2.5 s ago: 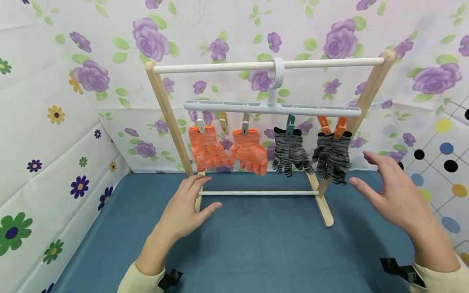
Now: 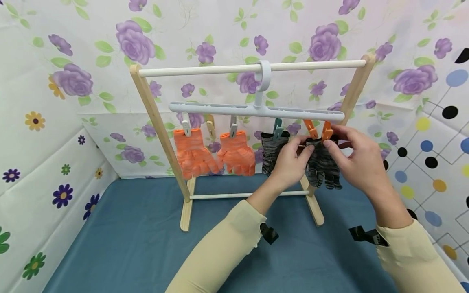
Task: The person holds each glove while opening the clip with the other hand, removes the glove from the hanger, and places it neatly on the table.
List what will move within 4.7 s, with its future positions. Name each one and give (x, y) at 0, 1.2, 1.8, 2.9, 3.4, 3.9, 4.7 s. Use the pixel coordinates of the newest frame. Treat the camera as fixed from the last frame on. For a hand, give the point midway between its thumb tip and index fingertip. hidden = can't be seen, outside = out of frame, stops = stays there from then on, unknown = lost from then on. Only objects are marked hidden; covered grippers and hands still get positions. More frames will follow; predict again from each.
gray striped glove: (323, 164) (324, 174) (322, 174) (320, 176) (315, 180) (303, 190) (277, 198)
left hand: (308, 142) (309, 156) (307, 154) (305, 158) (301, 165) (291, 173) (265, 180)

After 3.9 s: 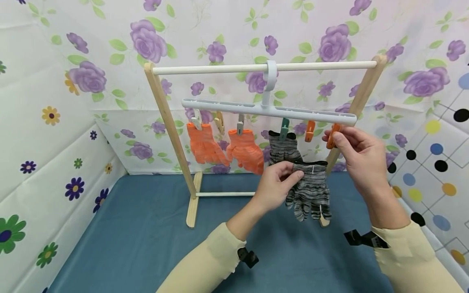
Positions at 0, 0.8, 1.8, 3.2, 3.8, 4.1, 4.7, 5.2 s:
gray striped glove: (309, 190) (283, 196) (239, 196) (165, 210) (159, 217) stops
left hand: (297, 173) (272, 179) (231, 180) (158, 189) (153, 196) stops
right hand: (327, 132) (329, 137) (318, 164) (318, 194) (309, 203) (304, 206) (295, 210) (294, 208)

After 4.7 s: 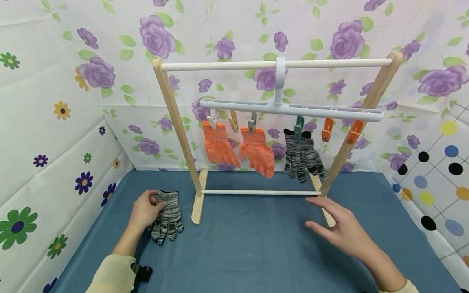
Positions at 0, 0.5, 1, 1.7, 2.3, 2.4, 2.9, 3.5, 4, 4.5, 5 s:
gray striped glove: (302, 155) (302, 155) (302, 155) (302, 155) (302, 155) (302, 155) (302, 155) (302, 155) (305, 154) (300, 167) (297, 173)
left hand: (161, 196) (160, 194) (168, 184) (198, 177) (225, 175) (231, 174) (264, 165) (279, 143) (285, 140) (286, 147) (287, 152)
right hand: (301, 210) (300, 208) (303, 198) (309, 187) (311, 175) (311, 173) (310, 166) (310, 163) (311, 162) (307, 156) (298, 137)

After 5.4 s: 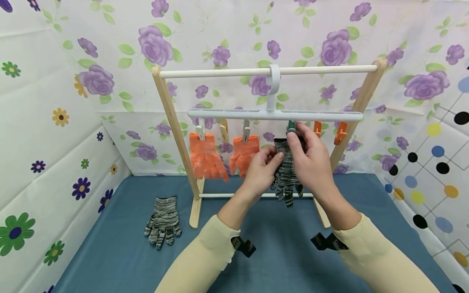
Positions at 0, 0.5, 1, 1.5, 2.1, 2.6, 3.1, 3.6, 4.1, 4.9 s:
gray striped glove: (285, 171) (283, 171) (284, 172) (285, 172) (284, 181) (277, 188) (266, 195) (249, 202) (231, 209) (218, 219)
left hand: (280, 154) (279, 154) (278, 155) (278, 156) (274, 166) (267, 173) (256, 181) (240, 186) (223, 192) (211, 201)
right hand: (287, 127) (283, 127) (283, 127) (283, 126) (283, 127) (284, 128) (285, 132) (286, 145) (286, 167) (278, 198)

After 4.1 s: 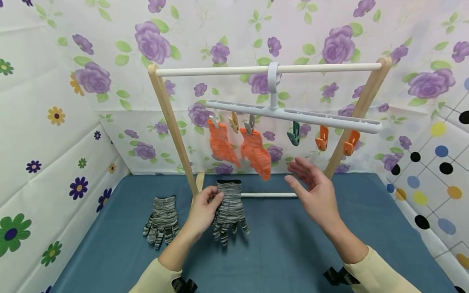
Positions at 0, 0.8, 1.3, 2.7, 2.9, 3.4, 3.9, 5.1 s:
gray striped glove: (230, 210) (217, 220) (216, 223) (219, 233) stops
left hand: (222, 192) (210, 201) (210, 203) (217, 192) (219, 186) (226, 169) (236, 149) (245, 150)
right hand: (286, 167) (277, 199) (276, 206) (274, 201) (274, 198) (274, 195) unknown

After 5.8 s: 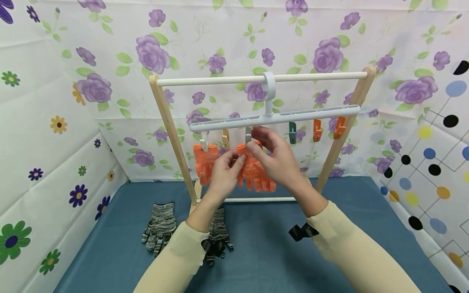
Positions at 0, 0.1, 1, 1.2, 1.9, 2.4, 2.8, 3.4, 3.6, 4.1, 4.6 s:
orange glove: (255, 172) (255, 171) (255, 172) (255, 172) (254, 183) (254, 190) (252, 196) (250, 199) (249, 201) (248, 206) (251, 216)
left hand: (244, 157) (244, 157) (244, 158) (244, 159) (242, 171) (243, 175) (240, 179) (238, 183) (238, 184) (238, 189) (240, 198)
right hand: (247, 137) (247, 135) (242, 134) (242, 134) (243, 133) (241, 135) (241, 135) (243, 137) (245, 139) (253, 152) (265, 176)

